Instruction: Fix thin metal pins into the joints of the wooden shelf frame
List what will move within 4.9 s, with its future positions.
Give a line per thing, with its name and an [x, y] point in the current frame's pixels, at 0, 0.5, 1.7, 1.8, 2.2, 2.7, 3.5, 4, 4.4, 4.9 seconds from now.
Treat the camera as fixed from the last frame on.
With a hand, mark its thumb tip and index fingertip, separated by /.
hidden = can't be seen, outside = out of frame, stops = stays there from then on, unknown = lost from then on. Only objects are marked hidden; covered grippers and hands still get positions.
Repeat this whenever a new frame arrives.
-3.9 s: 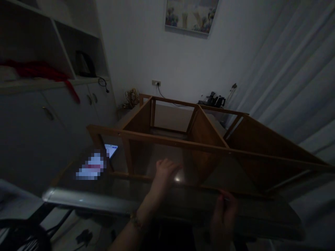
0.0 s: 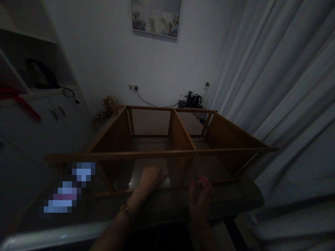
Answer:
left hand: [164, 178]/[161, 172] [167, 181]/[166, 174] [175, 188]/[176, 188] [175, 187]/[176, 187] [174, 185]/[176, 187] [199, 194]/[205, 191] [191, 156]/[193, 146] [191, 157]/[194, 144] [191, 157]/[193, 144] [194, 156]/[193, 146]
right hand: [193, 181]/[197, 178] [190, 192]/[192, 185] [180, 186]/[176, 188] [179, 186]/[176, 187] [180, 187]/[176, 188] [217, 190]/[213, 192] [199, 161]/[200, 164] [197, 156]/[203, 162] [197, 154]/[210, 156] [200, 154]/[208, 158]

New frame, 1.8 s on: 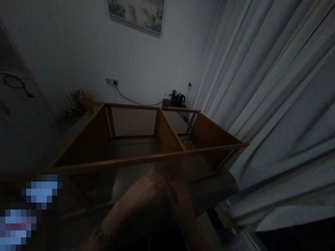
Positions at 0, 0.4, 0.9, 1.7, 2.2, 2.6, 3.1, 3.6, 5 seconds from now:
left hand: [164, 189]/[165, 189] [163, 187]/[165, 189] [191, 196]/[196, 193] [180, 157]/[182, 147] [180, 158]/[182, 145] [180, 158]/[182, 144] [183, 157]/[182, 146] [184, 156]/[183, 146] [180, 156]/[182, 144]
right hand: [169, 188]/[165, 189] [170, 190]/[165, 191] [206, 188]/[201, 189] [189, 162]/[189, 164] [187, 157]/[192, 162] [186, 154]/[198, 155] [189, 154]/[196, 158] [203, 168]/[198, 162] [192, 172]/[186, 165]

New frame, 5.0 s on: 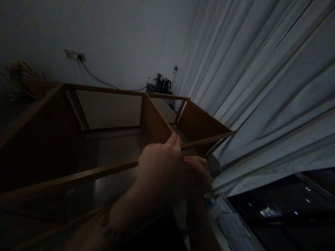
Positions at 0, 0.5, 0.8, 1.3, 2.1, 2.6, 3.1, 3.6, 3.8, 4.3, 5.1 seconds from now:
thin metal hex key: hidden [185, 153] [187, 155] [186, 156] [190, 159] stops
right hand: [190, 167]/[185, 161] [187, 167]/[184, 162] [192, 166]/[187, 160] [194, 171]/[181, 162] [199, 161]/[199, 159] [196, 166]/[198, 160] [194, 159]/[195, 178] [194, 162]/[195, 158] [190, 171]/[188, 165] [191, 168]/[188, 167] [194, 166]/[189, 163]

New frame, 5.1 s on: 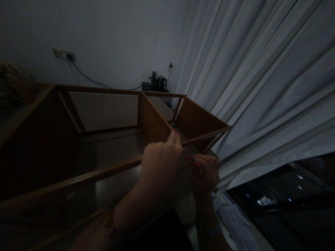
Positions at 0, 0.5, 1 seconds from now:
right hand: [194, 161]/[189, 159] [193, 159]/[182, 166] [190, 168]/[191, 158]

